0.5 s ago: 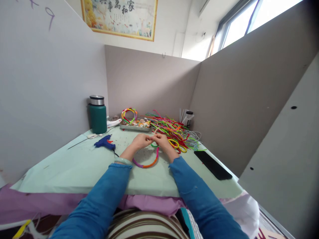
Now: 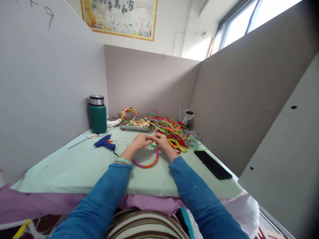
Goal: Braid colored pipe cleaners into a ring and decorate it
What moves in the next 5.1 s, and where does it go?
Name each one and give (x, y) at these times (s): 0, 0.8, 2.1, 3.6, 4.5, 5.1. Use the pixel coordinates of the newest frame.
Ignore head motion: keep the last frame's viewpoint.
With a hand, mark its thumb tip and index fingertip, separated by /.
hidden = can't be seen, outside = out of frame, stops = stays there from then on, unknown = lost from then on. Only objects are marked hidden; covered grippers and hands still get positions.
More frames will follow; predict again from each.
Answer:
left hand: (153, 141)/(150, 144) (154, 140)/(152, 142) (152, 137)/(152, 138) (153, 140)/(152, 142) stops

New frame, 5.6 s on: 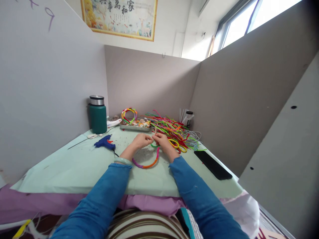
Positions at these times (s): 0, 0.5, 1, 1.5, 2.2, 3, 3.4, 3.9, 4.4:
left hand: (153, 141)/(152, 143) (154, 140)/(153, 138) (152, 139)/(156, 138) (154, 139)/(154, 139) (151, 138)/(150, 140) (154, 141)/(151, 144) (151, 141)/(149, 145) (153, 140)/(152, 143) (152, 137)/(152, 136)

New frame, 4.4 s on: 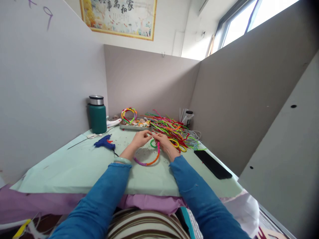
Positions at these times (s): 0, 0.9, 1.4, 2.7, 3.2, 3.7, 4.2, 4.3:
left hand: (152, 137)/(152, 136) (151, 138)/(150, 139) (152, 141)/(151, 142) (153, 137)/(154, 137) (151, 136)/(151, 136) (151, 140)/(150, 143) stops

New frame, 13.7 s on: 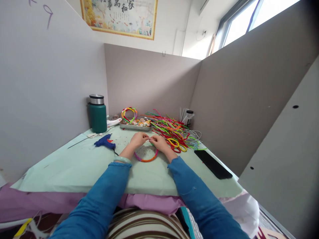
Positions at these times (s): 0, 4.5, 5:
multicolored pipe cleaner hoop: (147, 150) (150, 137) (150, 136)
left hand: (149, 138)/(149, 139) (144, 124)/(142, 134) (146, 126)/(145, 132)
right hand: (150, 140)/(150, 142) (161, 128)/(159, 136) (161, 128)/(158, 136)

